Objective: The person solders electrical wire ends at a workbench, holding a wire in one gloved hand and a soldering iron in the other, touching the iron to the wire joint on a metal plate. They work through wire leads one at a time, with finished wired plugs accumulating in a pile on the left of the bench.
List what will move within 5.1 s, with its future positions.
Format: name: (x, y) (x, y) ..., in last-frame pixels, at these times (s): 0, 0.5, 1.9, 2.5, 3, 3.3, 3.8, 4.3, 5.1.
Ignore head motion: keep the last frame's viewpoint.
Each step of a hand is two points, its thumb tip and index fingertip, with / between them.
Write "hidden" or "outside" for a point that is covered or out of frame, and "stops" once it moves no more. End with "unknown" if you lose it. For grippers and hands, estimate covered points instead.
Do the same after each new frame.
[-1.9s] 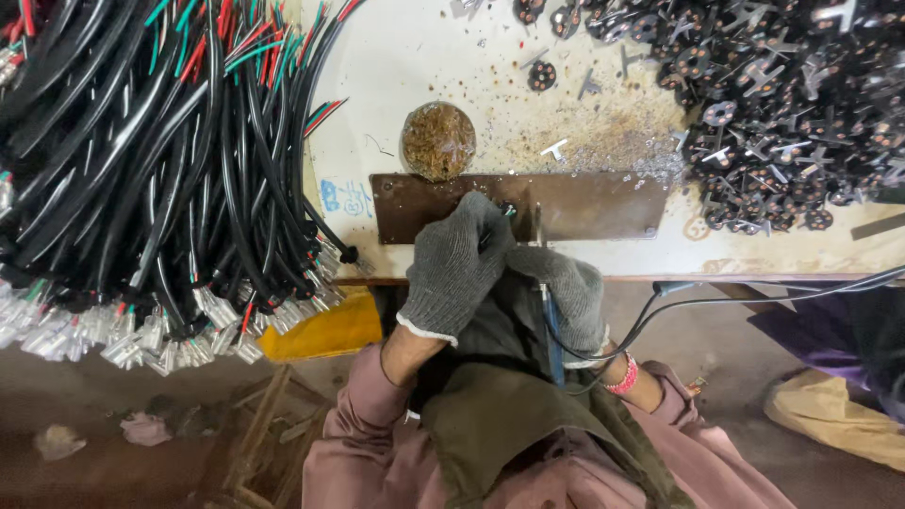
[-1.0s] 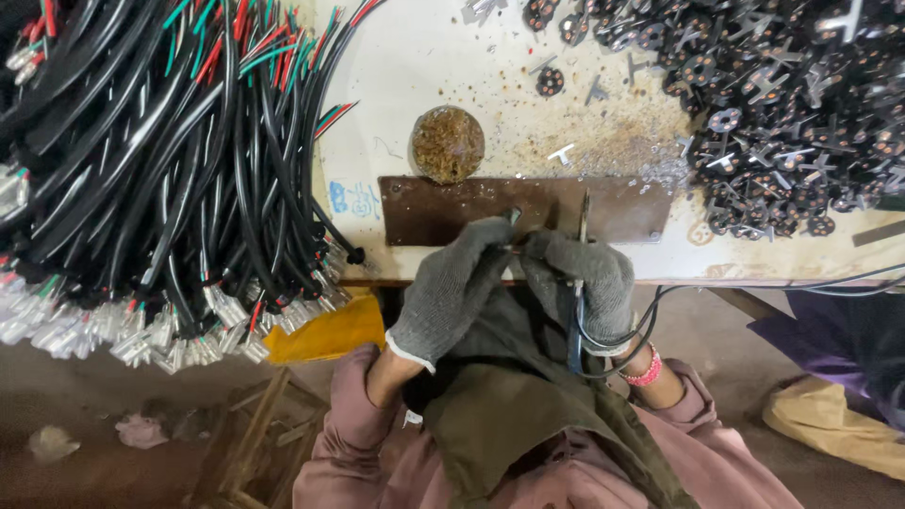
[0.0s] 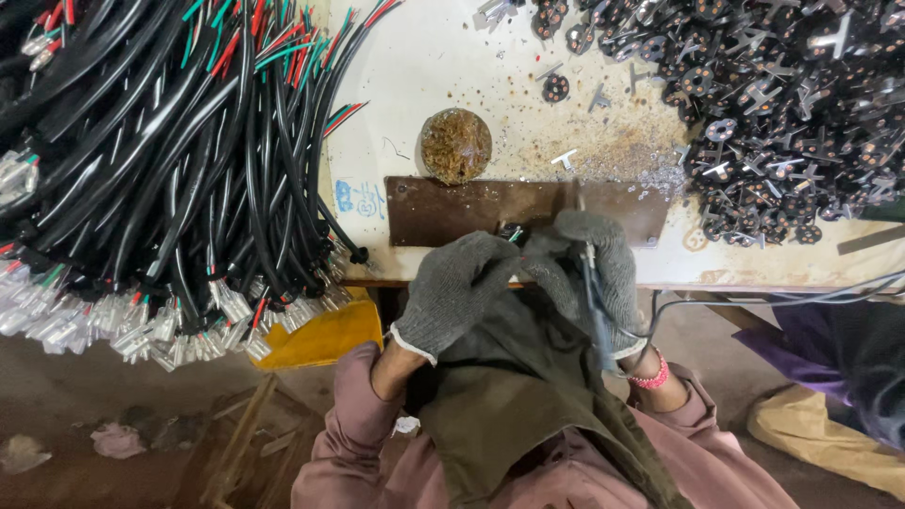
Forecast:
blue-handled soldering iron: (593, 280) (596, 274) (601, 288) (577, 276) (567, 274) (571, 269) (584, 308) (583, 313) (591, 309)
black cable with red and green leads: (478, 276) (483, 273) (434, 269) (465, 266) stops
black contact disc with metal T tab: (509, 232) (511, 229) (457, 220) (517, 230) stops
left hand: (515, 269)/(508, 254) (514, 264)/(509, 250) (463, 251)/(458, 242) (513, 249)/(509, 233) (511, 245)/(506, 227) (507, 248)/(502, 229) (508, 247)/(504, 232) stops
right hand: (535, 266)/(565, 224) (544, 261)/(573, 230) (552, 257)/(576, 248) (532, 253)/(548, 232) (535, 251)/(541, 224) (525, 254)/(543, 224) (550, 271)/(567, 251) (550, 277)/(563, 261) (555, 271)/(559, 269)

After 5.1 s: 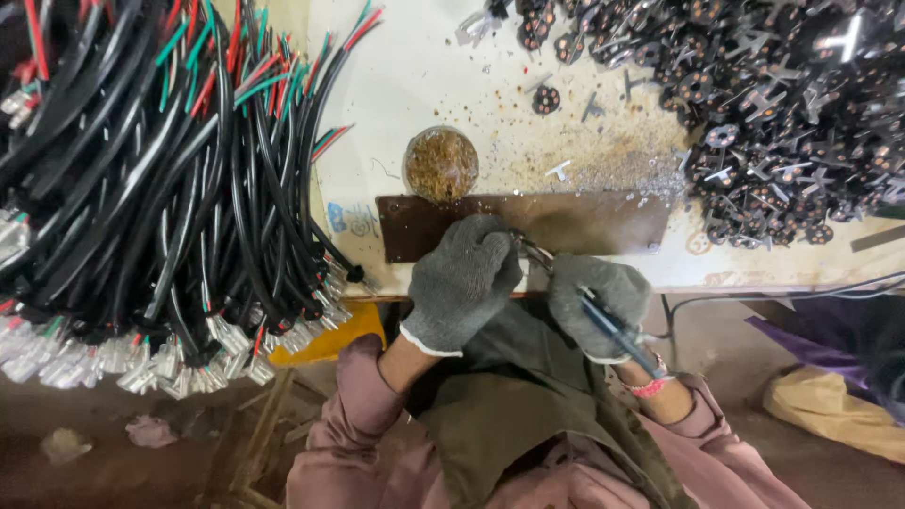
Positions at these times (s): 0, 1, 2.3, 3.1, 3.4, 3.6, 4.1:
blue-handled soldering iron: (595, 310) (590, 312) (605, 272) (599, 266) (585, 264) (539, 298) (607, 282)
black cable with red and green leads: (464, 277) (462, 278) (435, 262) (436, 266) (437, 272) (438, 273) (462, 279)
black contact disc with metal T tab: (516, 239) (518, 240) (488, 231) (489, 231) (491, 234) (499, 236) (518, 243)
black contact disc with metal T tab: hidden hidden (578, 195) (564, 210) (558, 198) (555, 189) (547, 166)
left hand: (511, 248)/(506, 245) (511, 252)/(505, 248) (477, 233)/(474, 239) (481, 237)/(476, 240) (485, 243)/(477, 239) (486, 244)/(479, 236) (510, 254)/(504, 244)
right hand: (557, 271)/(561, 270) (555, 293)/(560, 277) (588, 232)/(581, 216) (558, 221)/(576, 209) (571, 247)/(563, 213) (546, 269)/(532, 241) (590, 300)/(589, 292)

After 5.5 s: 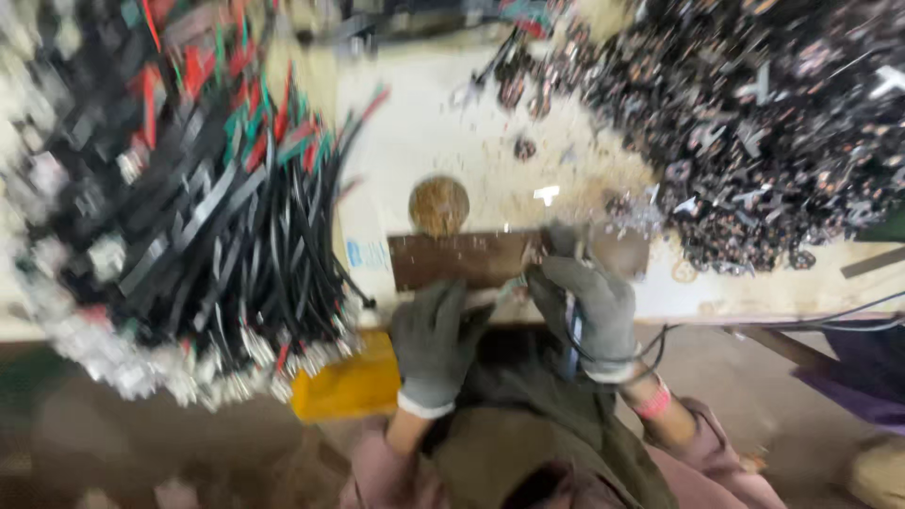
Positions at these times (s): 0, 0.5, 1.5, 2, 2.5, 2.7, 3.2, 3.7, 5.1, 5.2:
blue-handled soldering iron: (574, 304) (647, 249) (582, 334) (596, 322) (597, 339) (602, 335) (593, 337) (600, 329) (596, 341) (595, 339)
black cable with red and green leads: hidden hidden (494, 329) (486, 324) (479, 319) (484, 325) (486, 328) (484, 329) (463, 309) (462, 308)
black contact disc with metal T tab: (552, 238) (549, 241) (543, 248) (543, 248) (543, 248) (543, 248) (543, 248) (543, 248) (512, 263) (513, 265)
left hand: (481, 312)/(471, 287) (602, 290)/(603, 245) (513, 340)/(514, 322) (501, 326)/(504, 309) (500, 319)/(495, 304) (503, 324)/(501, 311) (505, 323)/(504, 301) (517, 328)/(518, 318) (509, 284)/(500, 271) (509, 284)/(501, 270)
right hand: (539, 286)/(555, 270) (613, 259)/(633, 238) (606, 306)/(609, 287) (539, 310)/(568, 285) (535, 312)/(558, 292) (533, 320)/(554, 295) (538, 319)/(555, 294) (542, 315)/(568, 281) (560, 321)/(562, 306) (560, 319)/(561, 304)

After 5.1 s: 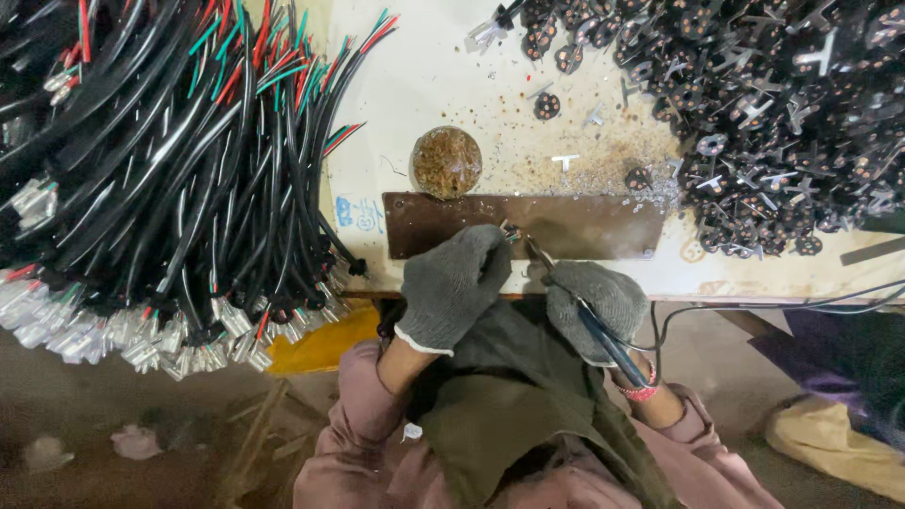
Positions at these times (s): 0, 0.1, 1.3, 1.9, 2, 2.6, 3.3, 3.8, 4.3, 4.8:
blue-handled soldering iron: (587, 315) (586, 314) (580, 313) (584, 314) (588, 309) (586, 307) (629, 314) (585, 280) (539, 308) (590, 300)
black cable with red and green leads: (455, 279) (454, 277) (461, 277) (461, 278) (462, 279) (460, 277) (444, 281) (455, 282) (479, 277) (482, 280)
black contact disc with metal T tab: (512, 233) (512, 235) (514, 233) (516, 240) (515, 235) (515, 235) (502, 249) (511, 248) (515, 236) (517, 235)
left hand: (505, 255)/(497, 240) (504, 255)/(498, 240) (517, 247)/(505, 249) (517, 256)/(506, 248) (517, 254)/(505, 248) (515, 256)/(506, 242) (499, 262)/(487, 257) (512, 266)/(500, 254) (516, 250)/(497, 248) (514, 261)/(491, 260)
right hand: (552, 293)/(556, 279) (551, 292)/(555, 277) (544, 297)/(549, 277) (548, 299)/(554, 277) (548, 297)/(556, 275) (552, 292)/(558, 271) (601, 293)/(600, 280) (545, 251)/(565, 228) (533, 298)/(523, 275) (549, 288)/(566, 259)

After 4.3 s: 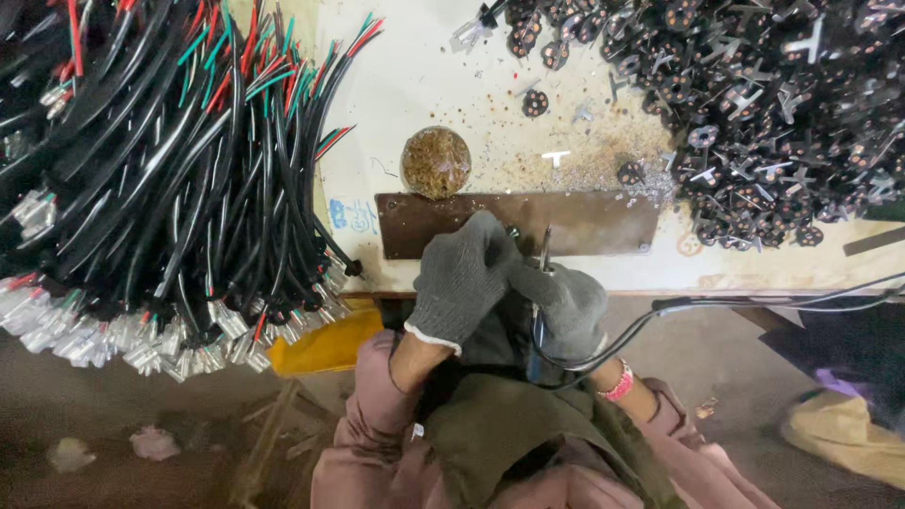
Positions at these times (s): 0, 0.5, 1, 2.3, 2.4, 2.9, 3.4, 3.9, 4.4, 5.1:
blue-handled soldering iron: (539, 305) (590, 296) (587, 297) (607, 293) (610, 288) (603, 284) (574, 286) (572, 276) (617, 312) (583, 315)
black cable with red and green leads: (478, 276) (480, 278) (472, 290) (470, 291) (411, 267) (404, 279) (460, 276) (460, 272) (456, 274) (464, 277)
black contact disc with metal T tab: (512, 233) (513, 233) (497, 236) (492, 238) (413, 212) (420, 221) (510, 233) (517, 230) (516, 237) (517, 239)
left hand: (513, 248)/(494, 246) (512, 259)/(488, 258) (497, 289)/(503, 271) (495, 265)/(489, 256) (446, 239)/(441, 237) (442, 252)/(437, 247) (507, 274)/(507, 256) (508, 253)/(504, 233) (509, 253)/(503, 236) (514, 257)/(512, 242)
right hand: (533, 296)/(522, 272) (549, 285)/(564, 256) (530, 289)/(548, 271) (547, 271)/(581, 244) (557, 265)/(582, 244) (554, 255)/(576, 238) (533, 265)/(541, 238) (525, 258)/(540, 232) (571, 283)/(564, 252) (561, 301)/(559, 279)

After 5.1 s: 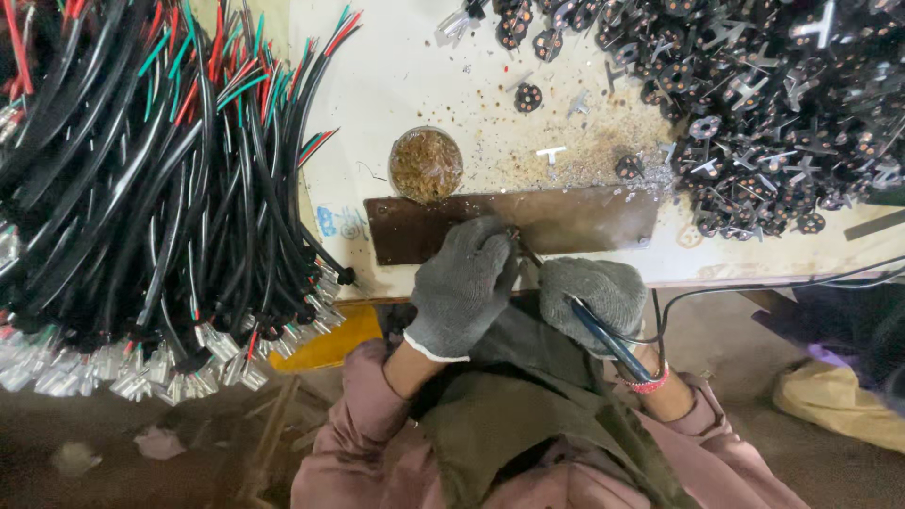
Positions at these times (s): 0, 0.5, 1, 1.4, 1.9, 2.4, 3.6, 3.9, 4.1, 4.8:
blue-handled soldering iron: (583, 308) (583, 305) (580, 311) (585, 302) (616, 334) (588, 260) (595, 253) (588, 259) (586, 253) (575, 252)
black cable with red and green leads: (461, 276) (461, 271) (459, 272) (460, 270) (422, 273) (423, 270) (427, 267) (427, 269) (427, 269) (418, 275)
black contact disc with metal T tab: (513, 235) (514, 230) (516, 234) (515, 230) (471, 234) (474, 229) (480, 220) (476, 220) (477, 221) (465, 227)
black contact disc with metal T tab: (628, 167) (628, 167) (628, 167) (628, 167) (628, 167) hidden (540, 217) (531, 211) (531, 213) (515, 227)
left hand: (511, 252)/(508, 238) (512, 246)/(503, 232) (512, 250)/(507, 237) (509, 248)/(503, 236) (475, 240)/(466, 241) (465, 232)/(460, 239) (476, 233)/(467, 237) (474, 235)/(464, 237) (473, 236)/(465, 232) (460, 254)/(461, 238)
right hand: (560, 294)/(557, 273) (556, 285)/(557, 264) (550, 290)/(555, 274) (546, 283)/(558, 267) (580, 283)/(575, 264) (579, 234)/(570, 204) (574, 225)/(567, 199) (551, 229)/(561, 208) (532, 228)/(559, 197) (535, 227)/(552, 205)

